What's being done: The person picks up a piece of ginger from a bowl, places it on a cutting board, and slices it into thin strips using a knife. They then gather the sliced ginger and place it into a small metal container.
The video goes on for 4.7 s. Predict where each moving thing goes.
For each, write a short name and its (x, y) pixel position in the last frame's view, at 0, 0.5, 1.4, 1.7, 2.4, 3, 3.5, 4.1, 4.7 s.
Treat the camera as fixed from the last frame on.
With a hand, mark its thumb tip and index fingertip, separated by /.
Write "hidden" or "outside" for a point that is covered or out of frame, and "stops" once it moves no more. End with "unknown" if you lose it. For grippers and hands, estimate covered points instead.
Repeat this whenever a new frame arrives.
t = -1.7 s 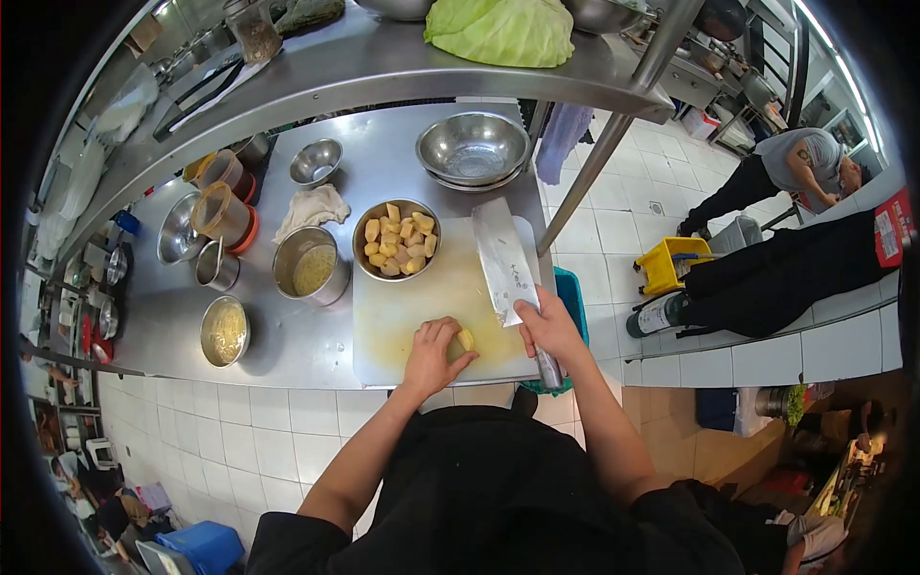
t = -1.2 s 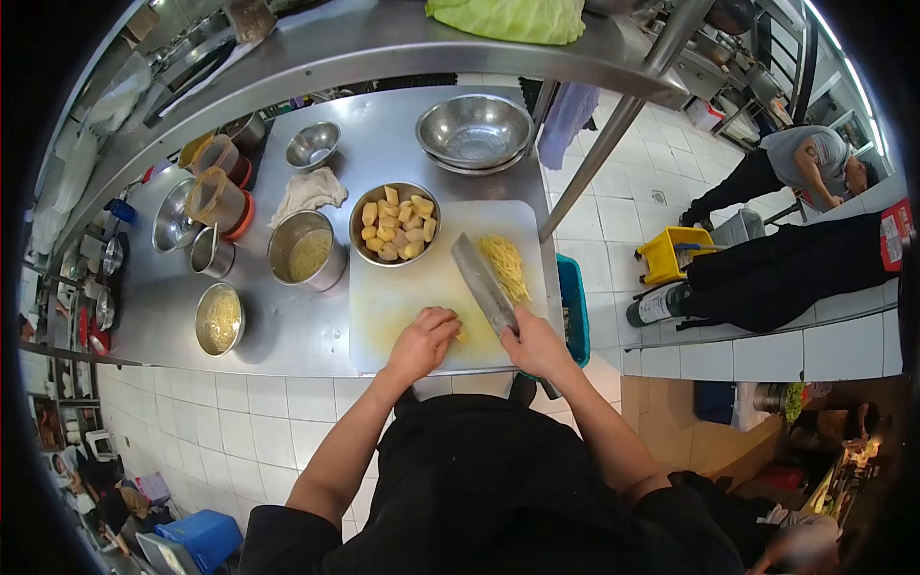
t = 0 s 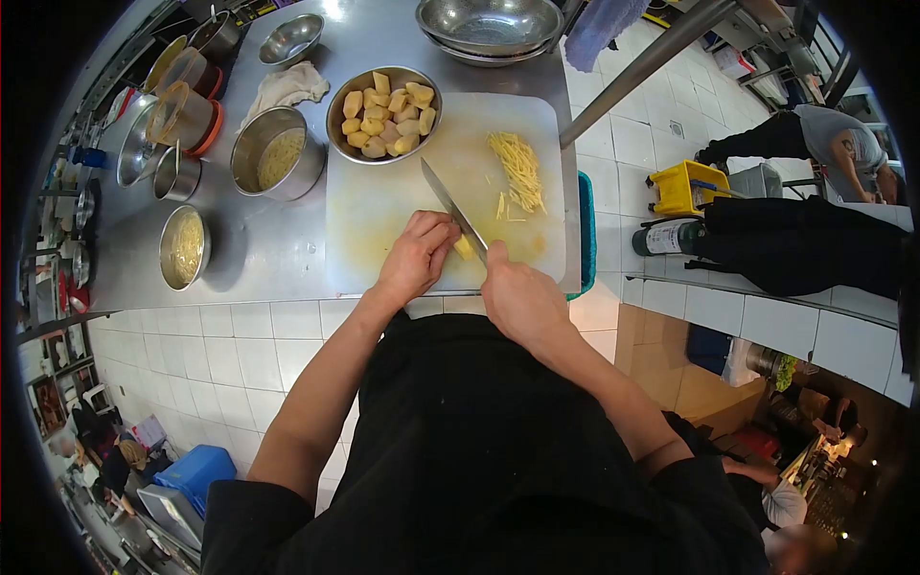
right hand: (498, 278)/(500, 266) (500, 277)/(501, 265) (494, 283)/(497, 270) (483, 268)/(486, 255) (501, 291)/(507, 278) (487, 271)/(496, 261) (490, 272)/(500, 260) (475, 265)/(484, 254) (486, 276)/(494, 265)

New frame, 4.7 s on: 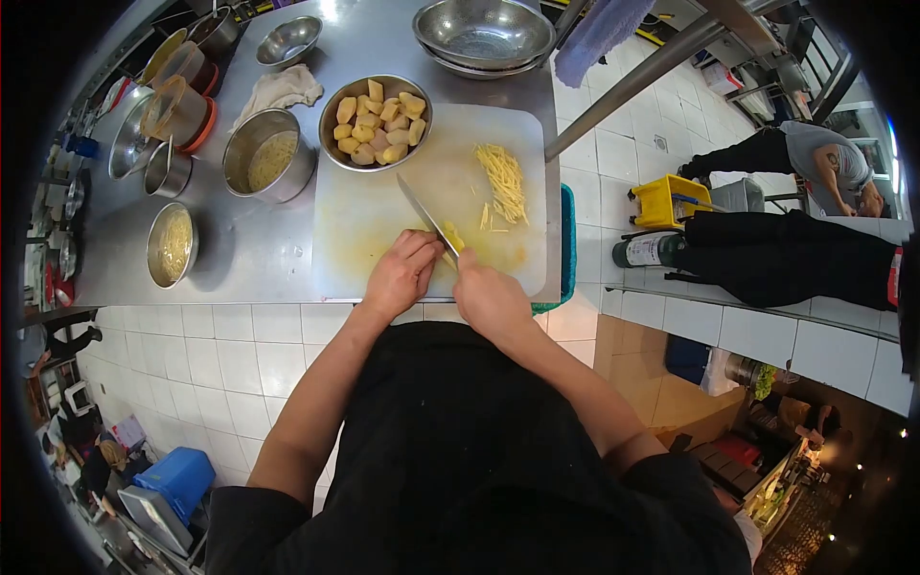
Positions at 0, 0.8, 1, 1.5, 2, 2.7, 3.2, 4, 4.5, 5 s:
steel cleaver knife: (437, 227) (434, 223) (437, 227) (445, 238) (452, 246) (441, 230) (443, 234) (475, 226) (474, 241) (480, 233)
right hand: (469, 284)/(477, 274) (458, 272)/(468, 263) (465, 280)/(475, 270) (476, 291)/(480, 279) (482, 305)/(487, 290) (465, 280)/(476, 269) (470, 282)/(480, 271) (501, 276)/(513, 268) (505, 292)/(513, 282) (506, 286)/(514, 275)

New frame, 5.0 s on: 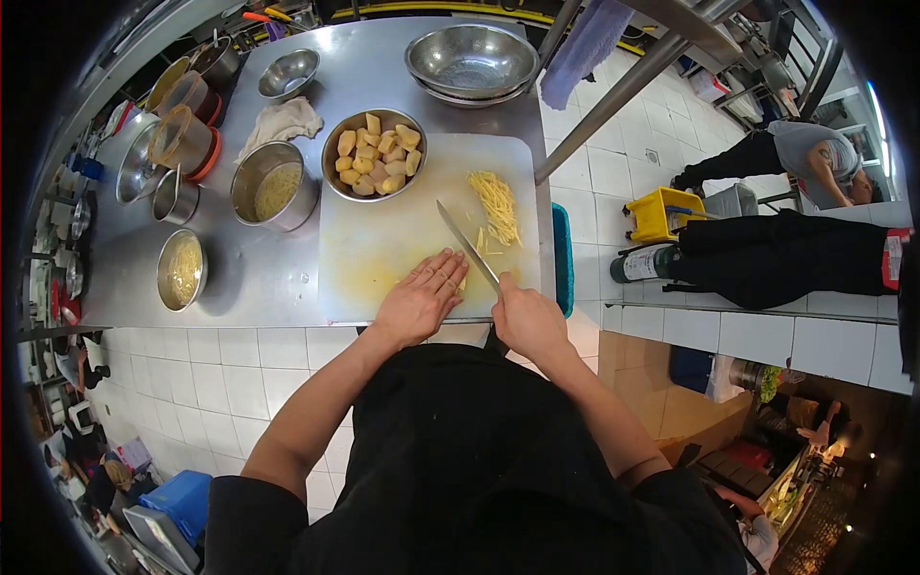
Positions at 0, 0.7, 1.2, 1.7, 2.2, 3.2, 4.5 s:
steel cleaver knife: (476, 256) (459, 250) (452, 247) (451, 245) (449, 241) stops
left hand: (458, 300)/(462, 264) (438, 283)/(449, 264) (439, 286)/(450, 272) (441, 285)/(451, 273) (438, 286)/(451, 273) (436, 286)/(446, 277) (432, 286)/(445, 279)
right hand: (502, 305)/(509, 294) (492, 301)/(498, 291) (486, 296)/(487, 287) (482, 292)/(485, 282) (480, 293)/(482, 287) (474, 290)/(477, 285) (472, 288)/(475, 281)

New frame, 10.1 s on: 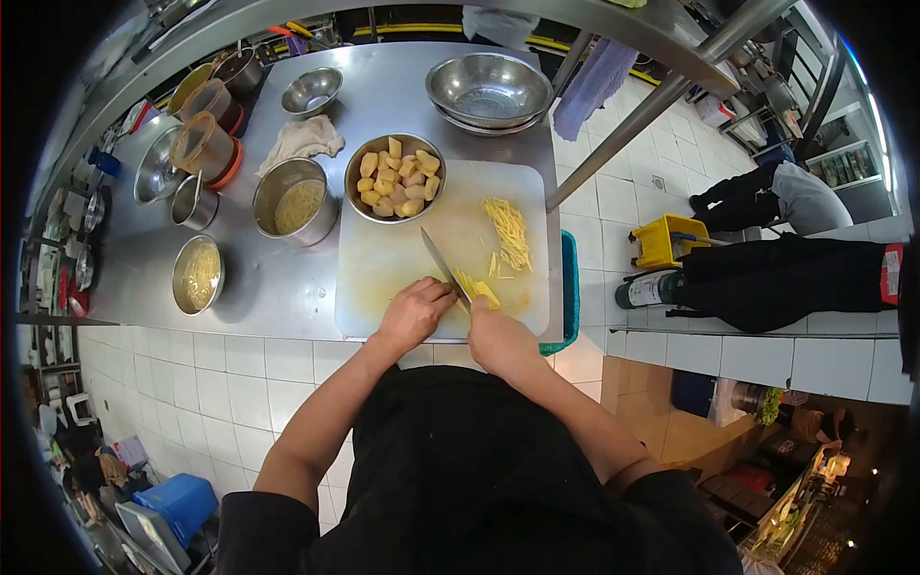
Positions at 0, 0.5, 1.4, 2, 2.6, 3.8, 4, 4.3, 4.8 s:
left hand: (441, 308)/(452, 298) (443, 306)/(453, 297) (441, 305)/(451, 297) (446, 306)/(452, 297) (446, 306)/(453, 298) (441, 307)/(446, 295) (440, 307)/(444, 296) (441, 306)/(445, 297) (464, 337)/(468, 314)
right hand: (479, 328)/(483, 317) (479, 310)/(480, 302) (478, 308)/(484, 301) (481, 325)/(484, 314) (476, 312)/(483, 304) (480, 325)/(481, 316) (472, 315)/(479, 308) (473, 315)/(482, 304) (495, 328)/(508, 314)

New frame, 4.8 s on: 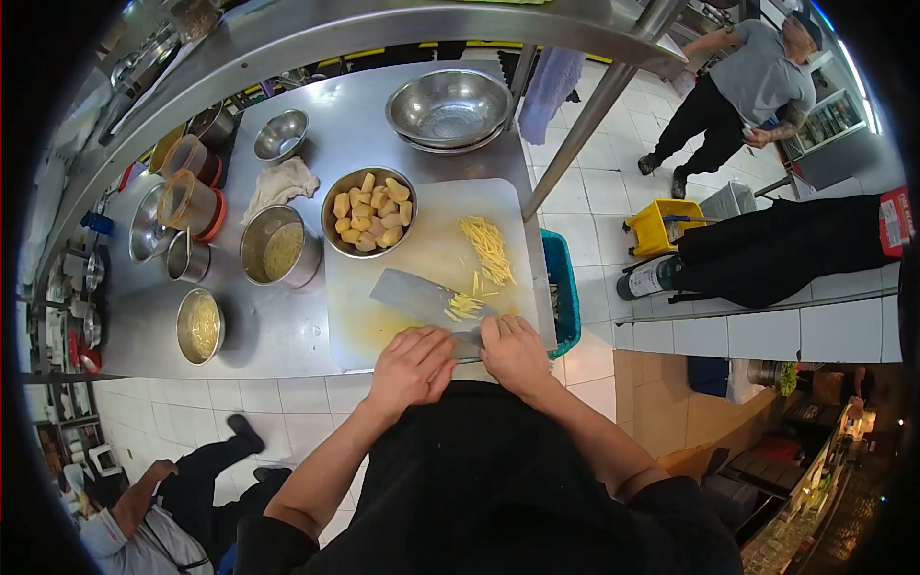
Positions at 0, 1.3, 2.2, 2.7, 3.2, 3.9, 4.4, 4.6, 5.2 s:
steel cleaver knife: (438, 306) (454, 346) (527, 288) (542, 302) (516, 330) (301, 267) (459, 253) (502, 249) (458, 304)
peeled piece of ginger: (463, 306) (471, 309) (475, 320) (485, 310) hidden hidden hidden hidden hidden
pile of thin ginger strips: (487, 250) (490, 249) (485, 309) (485, 303) (488, 284) (269, 236) (284, 252) (283, 244) (275, 247)
left hand: (449, 361)/(449, 338) (475, 277)/(468, 237) (464, 302)/(471, 277) (511, 325)/(455, 281) (513, 274)/(479, 260) (268, 209)/(267, 207) (277, 221)/(273, 228) (274, 225)/(271, 226) (368, 282)/(366, 274)
right hand: (482, 346)/(492, 332) (490, 355)/(495, 351) (548, 336)/(555, 321) (556, 333)/(559, 336) (524, 342)/(526, 347) (313, 278)/(325, 287) (476, 293)/(477, 294) (522, 284)/(522, 274) (506, 329)/(487, 308)

